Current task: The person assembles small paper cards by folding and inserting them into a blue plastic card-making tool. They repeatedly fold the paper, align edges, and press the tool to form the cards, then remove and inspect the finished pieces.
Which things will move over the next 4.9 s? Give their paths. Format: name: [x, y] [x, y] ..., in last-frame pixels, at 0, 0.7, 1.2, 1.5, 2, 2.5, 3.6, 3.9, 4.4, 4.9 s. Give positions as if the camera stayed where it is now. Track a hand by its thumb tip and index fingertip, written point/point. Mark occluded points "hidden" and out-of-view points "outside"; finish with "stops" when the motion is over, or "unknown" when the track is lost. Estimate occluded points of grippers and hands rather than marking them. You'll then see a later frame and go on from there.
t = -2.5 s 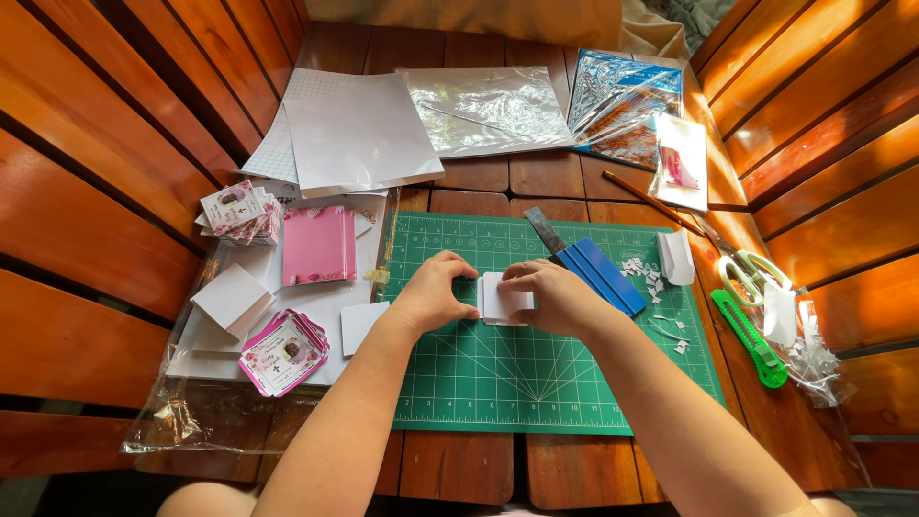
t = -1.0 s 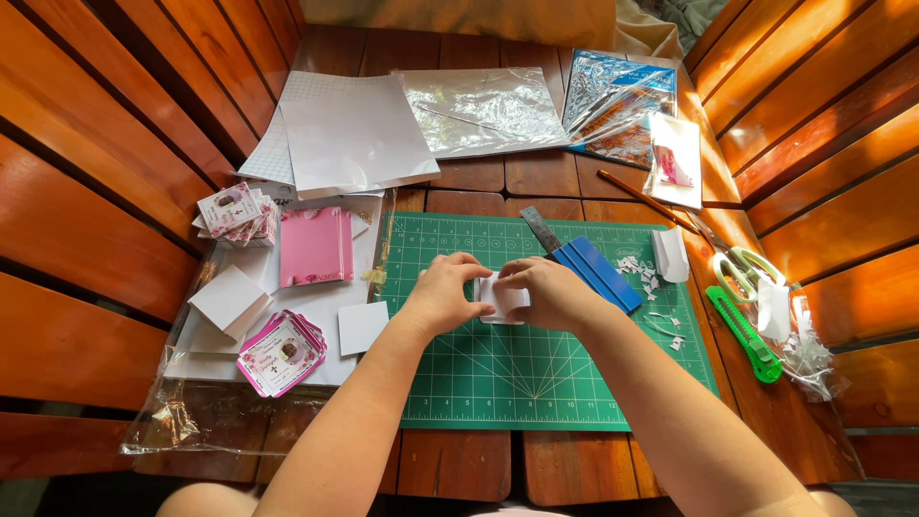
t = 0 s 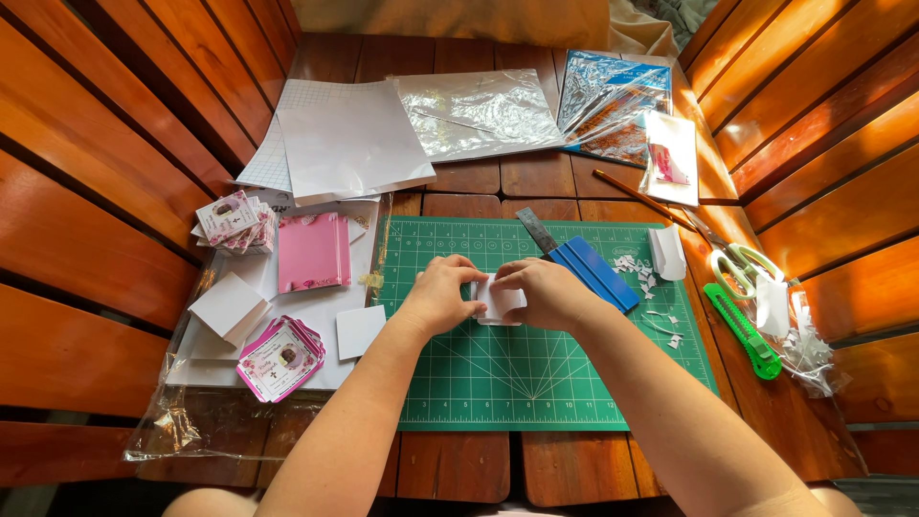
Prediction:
pink-bordered printed card with white back: [490, 300] [492, 300] [494, 301] [496, 298] [495, 288] [499, 272] [507, 266] [510, 266] [441, 252] [489, 296]
small white square paper pad: [501, 297] [500, 299] [500, 298] [498, 299] [496, 292] [500, 278] [508, 297] [512, 293] [443, 250] hidden
curled white backing paper: hidden hidden hidden hidden hidden hidden hidden hidden [698, 241] [704, 271]
left hand: [485, 307]/[486, 281] [484, 309]/[486, 291] [493, 309]/[476, 268] [492, 303]/[487, 273] [492, 278]/[487, 280] [483, 269]/[479, 262] [488, 290]/[482, 282] [494, 285]/[491, 278] [441, 264]/[438, 263] [482, 321]/[492, 309]
right hand: [504, 318]/[494, 292] [506, 322]/[496, 298] [517, 326]/[495, 298] [516, 322]/[494, 287] [508, 298]/[496, 275] [534, 264]/[538, 236] [524, 287]/[510, 289] [517, 289]/[511, 286] [691, 242]/[702, 230] [583, 294]/[614, 254]

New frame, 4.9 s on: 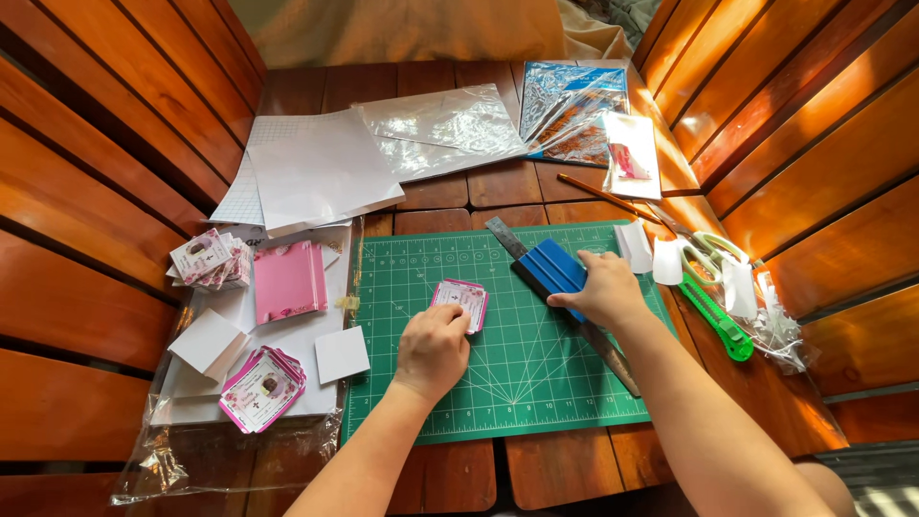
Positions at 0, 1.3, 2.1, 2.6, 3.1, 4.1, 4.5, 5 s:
pink-bordered printed card with white back: [459, 306] [449, 311] [453, 308] [451, 312] [447, 319] [447, 319] [451, 311] [448, 323]
blue plastic squeegee: [554, 276] [455, 286] [478, 269] [458, 290] [446, 305] [451, 295] [461, 286] [452, 300]
left hand: [458, 331]/[467, 318] [445, 315]/[426, 298] [447, 315]/[427, 299] [447, 317]/[428, 303] [423, 306]/[426, 297] [422, 303]/[423, 298] [441, 310]/[433, 304] [442, 311]/[432, 308]
right hand: [552, 294]/[579, 253] [465, 300]/[485, 250] [488, 282]/[507, 233] [469, 310]/[482, 259] [466, 319]/[474, 264] [463, 317]/[471, 260] [470, 302]/[481, 249] [465, 311]/[477, 259]

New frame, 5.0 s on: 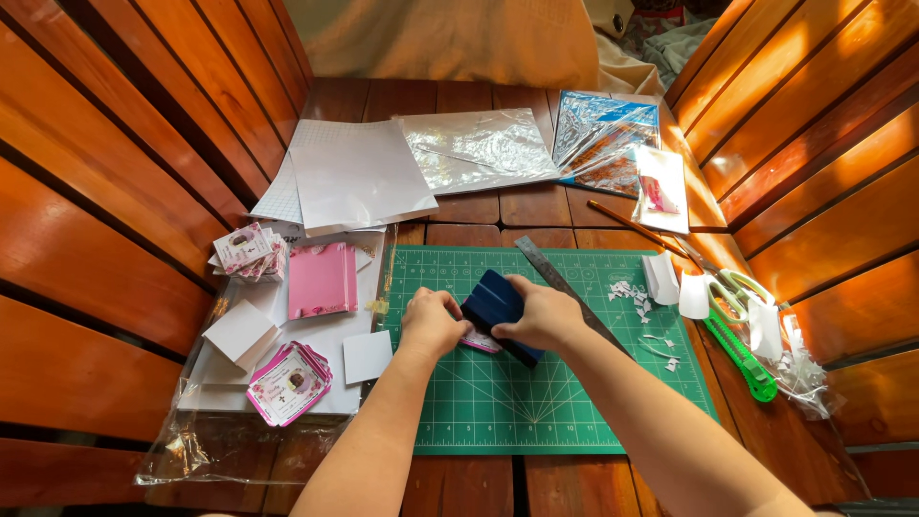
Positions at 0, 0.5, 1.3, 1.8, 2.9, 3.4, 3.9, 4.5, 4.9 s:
blue plastic squeegee: [501, 314] [525, 304] [501, 298] [502, 303] [493, 322] [498, 308] [510, 300] [504, 304] [500, 305]
left hand: [468, 326]/[459, 321] [469, 327]/[458, 322] [470, 329]/[458, 322] [453, 319]/[455, 319] [439, 314]/[452, 313] [442, 316]/[453, 313] [444, 316]/[452, 314] [472, 322]/[454, 312] [471, 321]/[454, 311]
right hand: [494, 328]/[509, 277] [512, 320]/[533, 271] [492, 313]/[509, 263] [495, 317]/[513, 267] [488, 341]/[493, 281] [491, 329]/[497, 273] [501, 316]/[513, 263] [499, 314]/[513, 264] [493, 318]/[508, 269]

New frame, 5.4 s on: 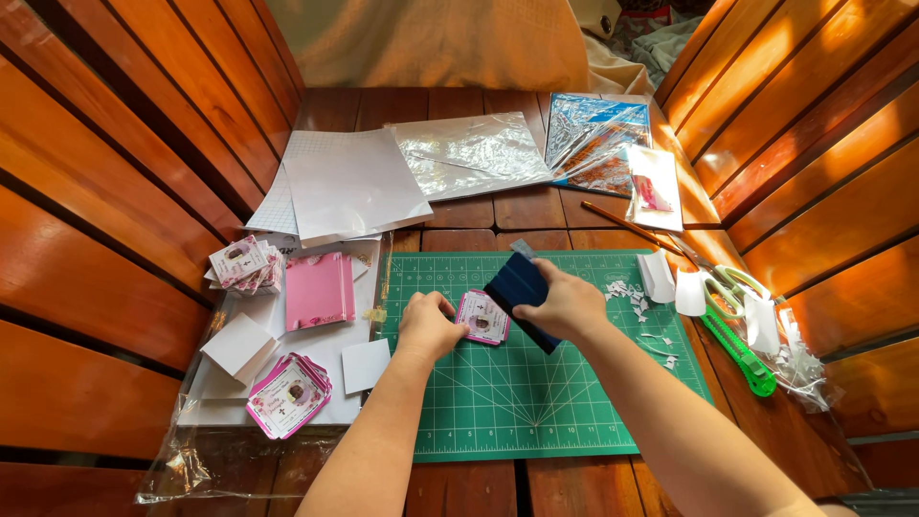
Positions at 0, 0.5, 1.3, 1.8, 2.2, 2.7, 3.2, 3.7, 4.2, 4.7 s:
pink-bordered printed card with white back: [482, 317] [479, 319] [496, 318] [507, 312] [549, 292] [556, 291] [555, 296] [569, 289] [556, 292] [547, 304]
small white square paper pad: hidden hidden hidden hidden [521, 296] [531, 291] [533, 297] [544, 289] [537, 292] [529, 303]
blue plastic squeegee: [524, 299] [527, 309] [634, 290] [695, 304] [712, 310] stops
left hand: [467, 328]/[452, 317] [462, 325]/[452, 318] [480, 314]/[455, 305] [483, 309]/[463, 298] [508, 302]/[510, 299] [507, 283]/[510, 281] [514, 280]/[515, 285] [519, 296]/[521, 277] [504, 285]/[510, 291] [497, 280]/[504, 292]
right hand: [517, 310]/[536, 262] [517, 320]/[535, 273] [610, 292]/[633, 256] [699, 281]/[722, 274] [534, 312]/[548, 239] [523, 287]/[527, 273] [521, 292]/[525, 279] [536, 280]/[539, 267] [526, 285]/[531, 271] [517, 295]/[521, 279]

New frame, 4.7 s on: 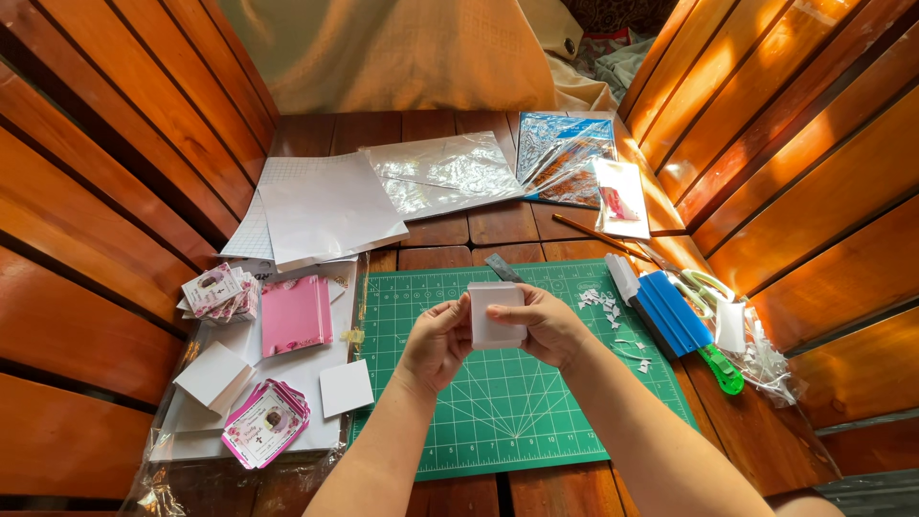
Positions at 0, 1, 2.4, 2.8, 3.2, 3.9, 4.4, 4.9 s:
left hand: [467, 295]/[474, 306] [472, 300]/[481, 314] [472, 302]/[488, 313] [484, 316]/[487, 314] [477, 314]/[480, 313] [478, 309]/[465, 315] [457, 291]/[476, 297] [473, 306]/[476, 303]
right hand: [487, 309]/[491, 293] [485, 323]/[489, 305] [487, 299]/[499, 289] [485, 302]/[497, 290] [483, 304]/[494, 290] [474, 329]/[481, 309] [495, 288]/[499, 283] [494, 307]/[496, 294]

